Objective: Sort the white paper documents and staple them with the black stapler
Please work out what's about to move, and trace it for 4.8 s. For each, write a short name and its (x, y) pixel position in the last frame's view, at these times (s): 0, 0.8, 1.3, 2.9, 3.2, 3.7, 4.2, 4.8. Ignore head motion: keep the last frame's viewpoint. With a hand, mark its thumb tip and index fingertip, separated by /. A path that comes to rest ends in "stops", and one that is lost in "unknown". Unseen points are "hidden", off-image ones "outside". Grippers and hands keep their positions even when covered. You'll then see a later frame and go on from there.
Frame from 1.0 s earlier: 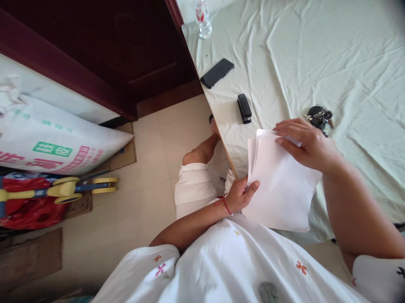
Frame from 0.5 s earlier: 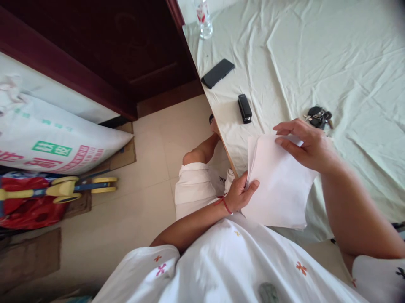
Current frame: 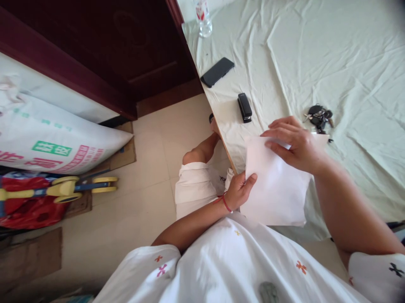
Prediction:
stack of white papers: (278, 181) (284, 156) hidden (277, 151) (279, 147) (270, 149) (269, 158) (265, 163)
left hand: (255, 175)/(258, 181) (253, 148)/(254, 142) unknown
right hand: (269, 144)/(260, 137) (292, 151)/(282, 145) unknown

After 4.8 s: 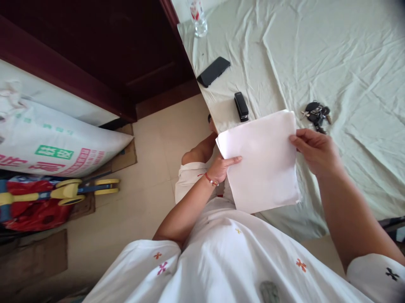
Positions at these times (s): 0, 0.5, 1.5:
left hand: (243, 158)/(239, 146) (236, 148)/(239, 144) (244, 156)/(243, 148)
right hand: (287, 138)/(285, 137) (297, 134)/(292, 134) (290, 125)/(287, 104)

